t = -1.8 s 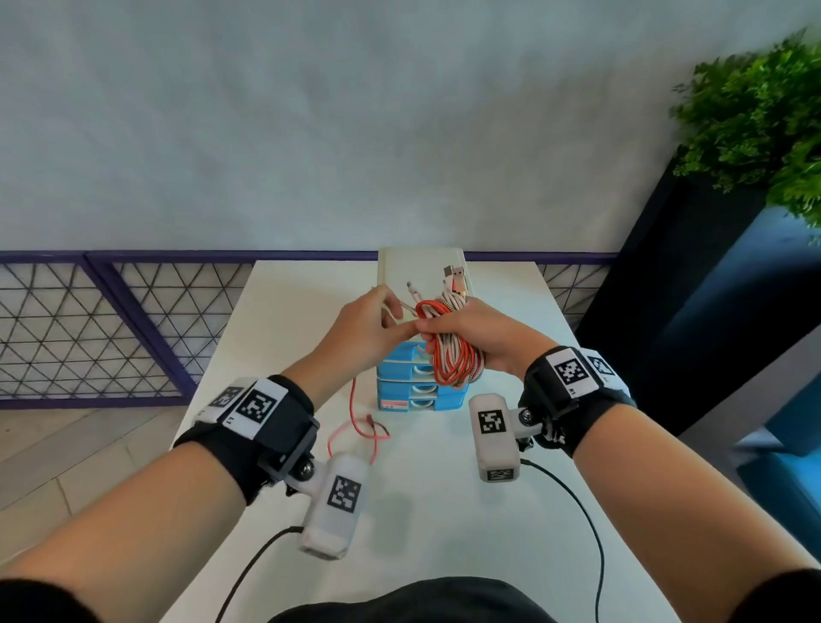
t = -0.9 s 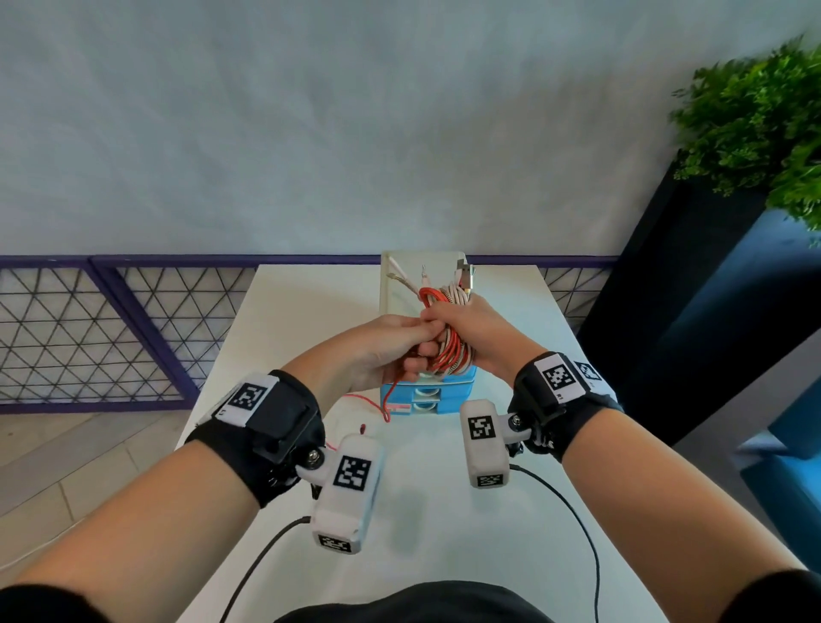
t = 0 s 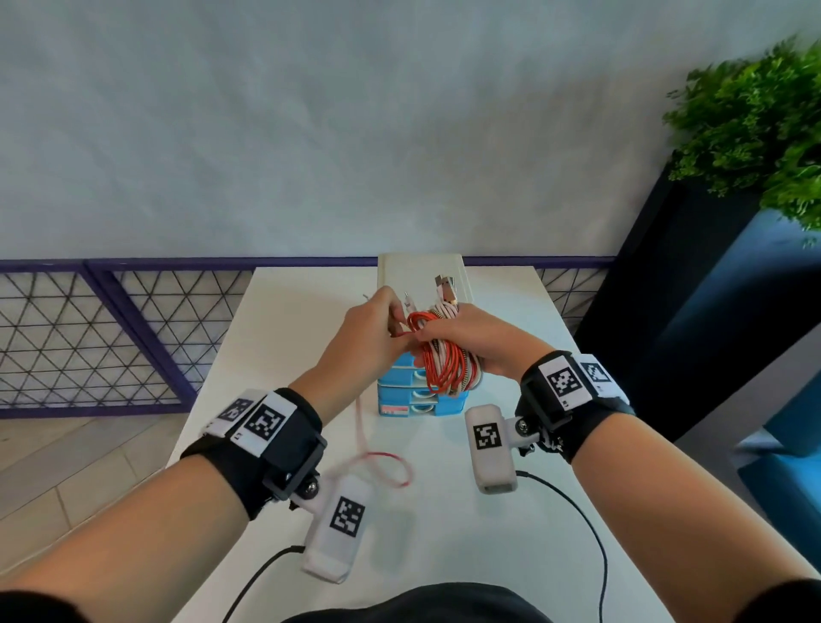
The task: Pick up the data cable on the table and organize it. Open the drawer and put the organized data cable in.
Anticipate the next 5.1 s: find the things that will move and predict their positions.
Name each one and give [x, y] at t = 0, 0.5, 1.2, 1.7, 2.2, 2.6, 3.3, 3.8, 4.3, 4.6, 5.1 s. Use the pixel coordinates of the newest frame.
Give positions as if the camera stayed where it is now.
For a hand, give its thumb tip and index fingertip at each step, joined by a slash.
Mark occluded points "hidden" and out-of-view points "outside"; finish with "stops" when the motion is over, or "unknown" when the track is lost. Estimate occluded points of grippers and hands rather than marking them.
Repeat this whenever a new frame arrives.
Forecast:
red and white data cable bundle: [446, 349] [463, 334] [457, 321] [453, 335] [460, 340] [451, 336] [461, 331] [454, 349] [447, 375] [413, 363] [428, 393]
left hand: [422, 336]/[400, 320] [392, 315]/[406, 323] [424, 357]/[421, 368] [412, 349]/[408, 339] [389, 317]/[385, 344] [425, 331]/[430, 346] [415, 356]/[424, 346] [405, 348]/[425, 293] [412, 348]/[421, 336] [402, 349]/[401, 336] [424, 413]/[422, 385]
right hand: [416, 338]/[412, 343] [435, 303]/[441, 316] [437, 301]/[440, 303] [425, 321]/[428, 323] [437, 329]/[439, 327] [425, 286]/[432, 310] [433, 311]/[431, 316] [429, 344]/[428, 350] [405, 374]/[407, 380] [398, 411]/[422, 325] [435, 402]/[435, 379]

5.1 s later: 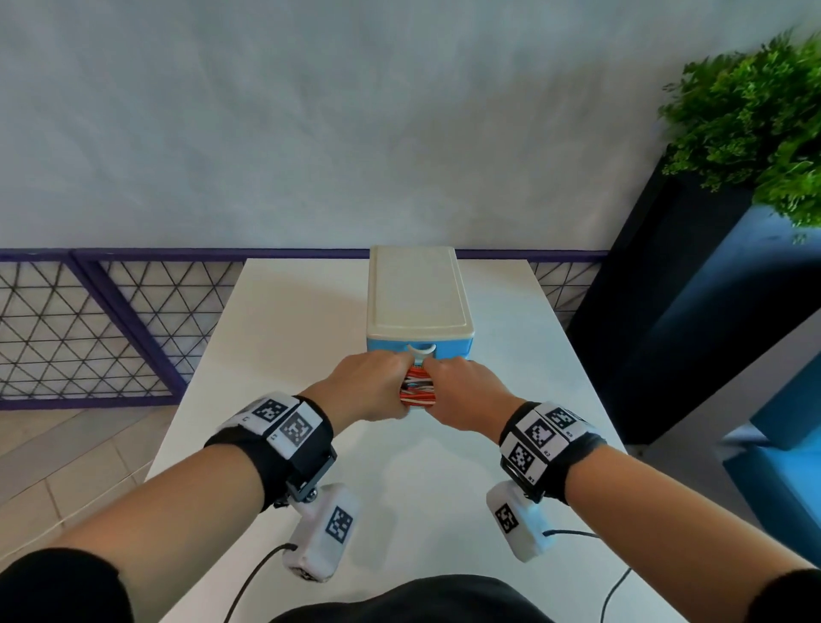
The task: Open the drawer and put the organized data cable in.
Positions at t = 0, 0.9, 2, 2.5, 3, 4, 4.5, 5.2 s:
red and white data cable bundle: [418, 387] [423, 376] [450, 335] [430, 359] [418, 361] [415, 364] stops
left hand: [414, 407]/[412, 379] [391, 350]/[402, 329] [390, 397]/[402, 325] [393, 374]/[400, 324] [388, 342]/[400, 329] [389, 354]/[400, 327] [393, 352]/[401, 326] [382, 346]/[401, 330]
right hand: [425, 396]/[425, 373] [442, 402]/[439, 387] [473, 351]/[473, 326] [458, 366]/[459, 368] [440, 373]/[446, 372] [408, 363]/[444, 350] [435, 368]/[443, 344] [436, 385]/[440, 368]

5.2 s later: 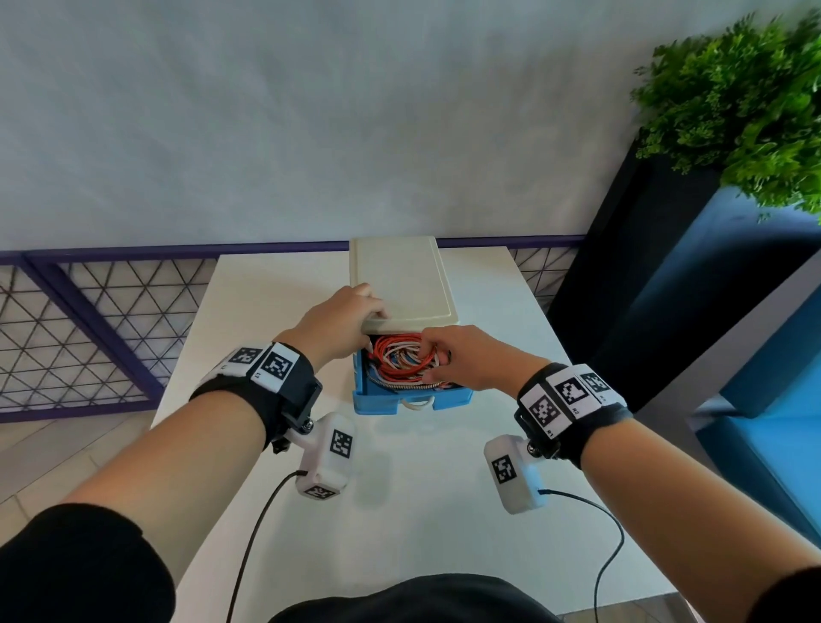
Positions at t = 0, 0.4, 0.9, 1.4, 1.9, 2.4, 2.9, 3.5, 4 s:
blue plastic drawer with white handle: [410, 378] [410, 378] [410, 378] [410, 378] [410, 378] [410, 378] [410, 378] [408, 365] [407, 340]
left hand: [367, 340]/[386, 323] [366, 338]/[387, 323] [361, 338]/[385, 323] [370, 328]/[393, 319] [399, 369]/[391, 325] [366, 344]/[381, 316] [394, 411]/[394, 324] [393, 384]/[393, 328] [384, 337]/[390, 325]
right hand: [424, 376]/[427, 359] [418, 370]/[429, 356] [441, 372]/[426, 359] [434, 372]/[413, 357] [428, 365]/[416, 360] [429, 364]/[416, 359] [405, 358]/[409, 347] [398, 339]/[415, 310] [408, 322]/[414, 310]

